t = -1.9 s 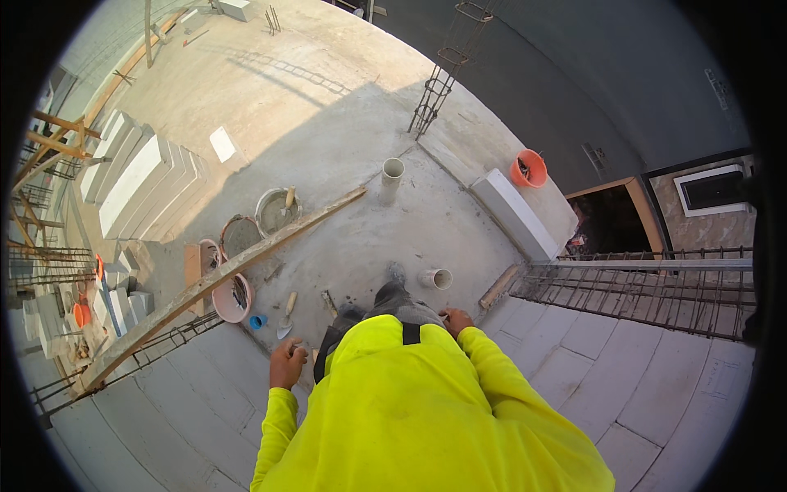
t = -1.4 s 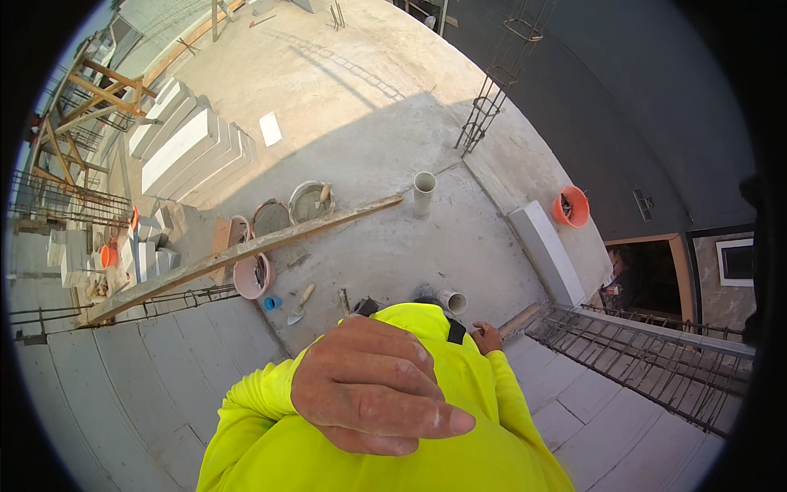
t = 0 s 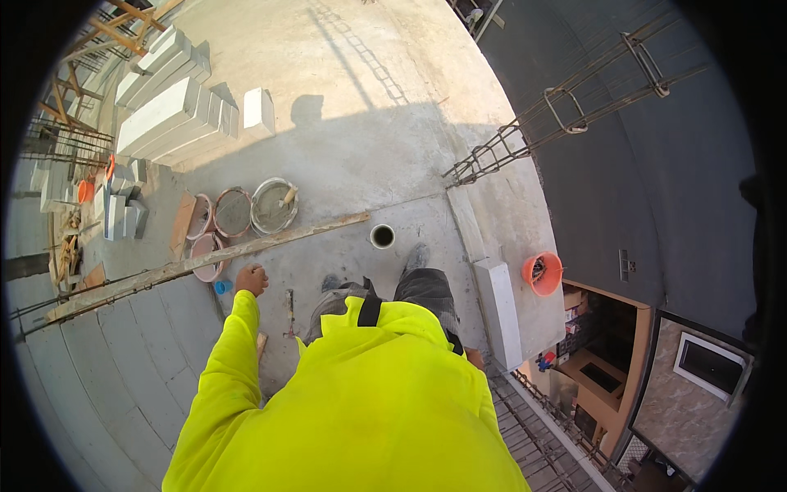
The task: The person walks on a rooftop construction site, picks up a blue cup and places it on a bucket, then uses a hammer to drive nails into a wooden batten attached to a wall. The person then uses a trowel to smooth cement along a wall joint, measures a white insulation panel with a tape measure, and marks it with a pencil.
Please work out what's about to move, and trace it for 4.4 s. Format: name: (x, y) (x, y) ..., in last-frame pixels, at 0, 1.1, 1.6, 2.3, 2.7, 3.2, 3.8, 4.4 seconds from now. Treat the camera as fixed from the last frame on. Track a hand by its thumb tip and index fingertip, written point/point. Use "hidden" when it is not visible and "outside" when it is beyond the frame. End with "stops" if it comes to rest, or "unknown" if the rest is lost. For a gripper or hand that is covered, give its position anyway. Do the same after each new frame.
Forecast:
left hand: (263, 271)/(266, 269) (343, 211)/(339, 212) (264, 194)/(266, 196) (295, 165)/(295, 172) (267, 192)/(271, 197) (243, 54)/(243, 58) (223, 39)/(226, 41) outside
right hand: (455, 354)/(458, 347) (471, 180)/(468, 173) (424, 92)/(421, 89) (333, 29)/(332, 28) (331, 32)/(334, 32) outside/(355, 0) outside outside

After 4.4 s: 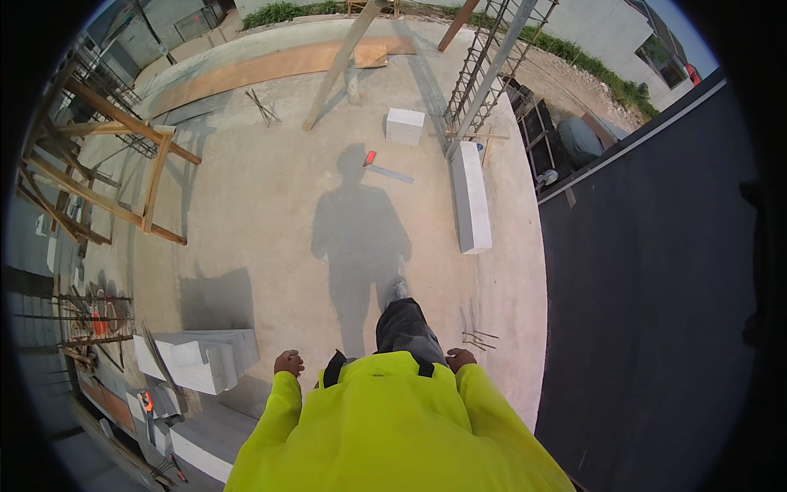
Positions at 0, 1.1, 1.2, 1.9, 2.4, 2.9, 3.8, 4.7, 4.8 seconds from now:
metal try square with red handle: (382, 170) (382, 170) (382, 170) (379, 172) (439, 220) (296, 353) (250, 371) (275, 483) (276, 486)
left hand: (297, 356)/(299, 352) (340, 202)/(335, 195) (348, 213)/(342, 204) (345, 200)/(339, 196) (329, 197)/(331, 195) (323, 147)/(325, 147) (412, 339)/(411, 338) (406, 455)/(406, 452) (406, 453)/(405, 450)
right hand: (444, 357)/(448, 351) (426, 220)/(427, 221) (415, 209)/(417, 210) (385, 184)/(390, 178) (441, 239)/(440, 241) (274, 357)/(276, 360) (240, 357)/(244, 359) (270, 474)/(260, 461) (270, 478)/(260, 465)

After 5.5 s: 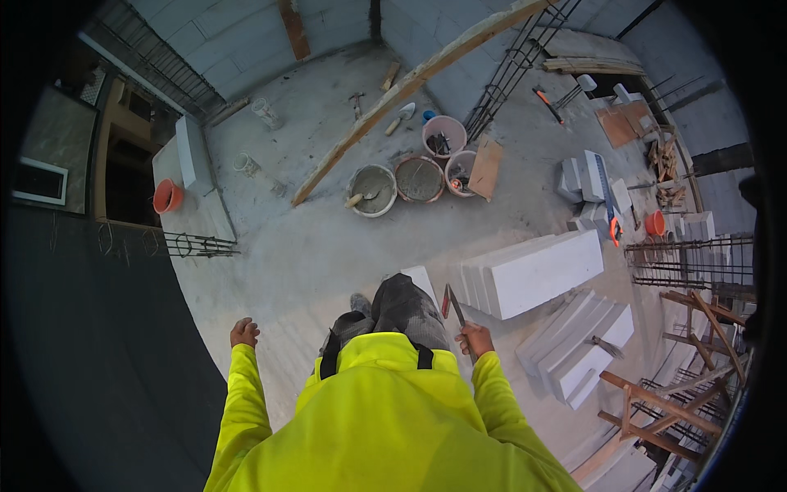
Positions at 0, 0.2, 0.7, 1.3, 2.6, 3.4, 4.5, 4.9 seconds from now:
metal try square with red handle: (455, 306) (459, 264) (467, 176) (460, 162) (460, 162) hidden hidden hidden
silver and orange tape measure: (456, 184) (456, 184) (456, 184) (455, 182) (459, 187) (289, 248) (260, 178) (240, 202)
left hand: (250, 323)/(251, 318) (267, 326)/(268, 322) (290, 323)/(290, 323) (272, 313)/(269, 319) (299, 268)/(299, 271) (276, 227)/(281, 218) (247, 190)/(241, 187) (221, 207)/(220, 205)
right hand: (462, 329)/(459, 330) (462, 285)/(459, 279) (468, 180)/(466, 182) (461, 176)/(462, 179) (459, 184)/(466, 184) (273, 247)/(279, 217) (245, 174)/(248, 177) (220, 214)/(222, 192)

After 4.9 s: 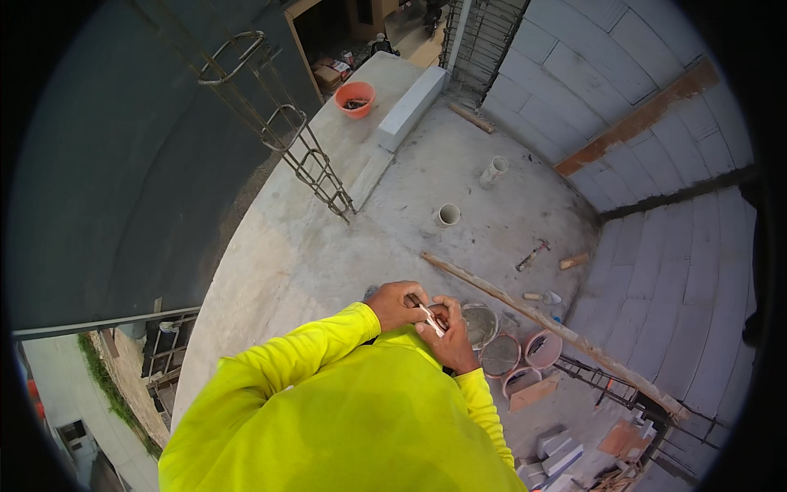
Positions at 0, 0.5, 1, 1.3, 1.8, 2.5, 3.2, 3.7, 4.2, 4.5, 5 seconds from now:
silver and orange tape measure: (434, 320) (443, 258) (436, 196) (426, 171) (408, 110) (443, 82) (414, 83) (385, 112) (377, 135) (379, 137) (384, 121)
left hand: (423, 315)/(423, 306) (376, 266)/(377, 258) (356, 243)/(354, 233) (365, 203)/(363, 194) (372, 155)/(371, 156) (394, 135)/(391, 140) (363, 154)/(368, 154) (339, 180)/(339, 184) (339, 201)/(339, 200) (340, 203)/(341, 205) (344, 204)/(344, 205)
right hand: (418, 326)/(436, 299) (450, 268)/(440, 249) (439, 204)/(425, 193) (430, 178)/(421, 170) (415, 110)/(401, 108) (448, 83)/(438, 85) (421, 85)/(413, 90) (386, 111)/(381, 114) (378, 135)/(377, 139) (379, 137)/(379, 141) (389, 122)/(388, 126)

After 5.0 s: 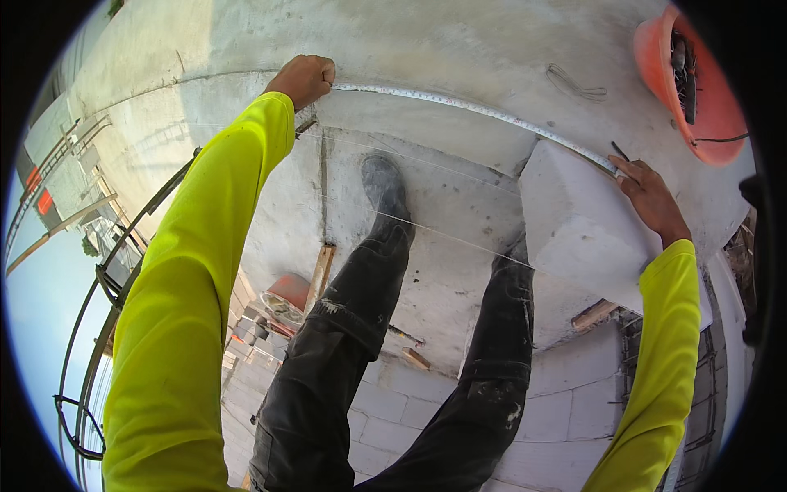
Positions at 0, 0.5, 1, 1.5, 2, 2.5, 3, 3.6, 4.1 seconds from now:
silver and orange tape measure: (621, 175) (607, 169) (598, 161) (598, 163) (596, 163) (596, 162) (607, 158) (638, 285) (611, 294)
left hand: (323, 84)/(326, 80) (322, 86)/(323, 85) (311, 82)/(306, 84) (307, 89)/(313, 91) (305, 86)/(314, 87) (305, 90)/(309, 90) (297, 96)/(299, 96) (248, 154)/(251, 146) (246, 155)/(244, 153)
right hand: (621, 178)/(613, 159) (610, 175)/(601, 157) (602, 170)/(595, 152) (598, 171)/(590, 151) (599, 173)/(590, 152) (600, 171)/(591, 151) (615, 168)/(608, 148) (639, 292)/(637, 261) (605, 298)/(608, 270)

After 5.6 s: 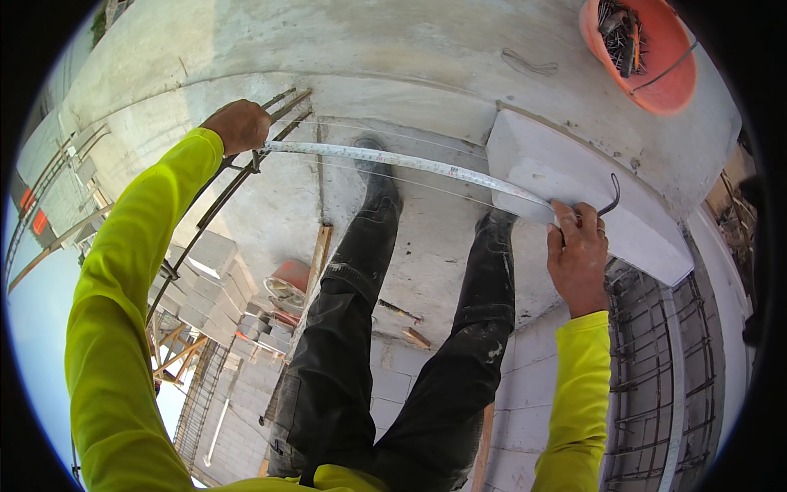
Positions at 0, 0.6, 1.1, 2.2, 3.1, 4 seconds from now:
silver and orange tape measure: (564, 218) (565, 217) (571, 227) outside (239, 466) (194, 395)
left hand: (256, 140)/(253, 139) (256, 138)/(253, 138) (267, 120)/(262, 125) outside (230, 450)/(222, 447) (185, 398)/(188, 388)
right hand: (556, 230)/(559, 204) (556, 230)/(559, 205) (567, 236)/(570, 211) outside (236, 474)/(220, 447) (175, 401)/(171, 398)

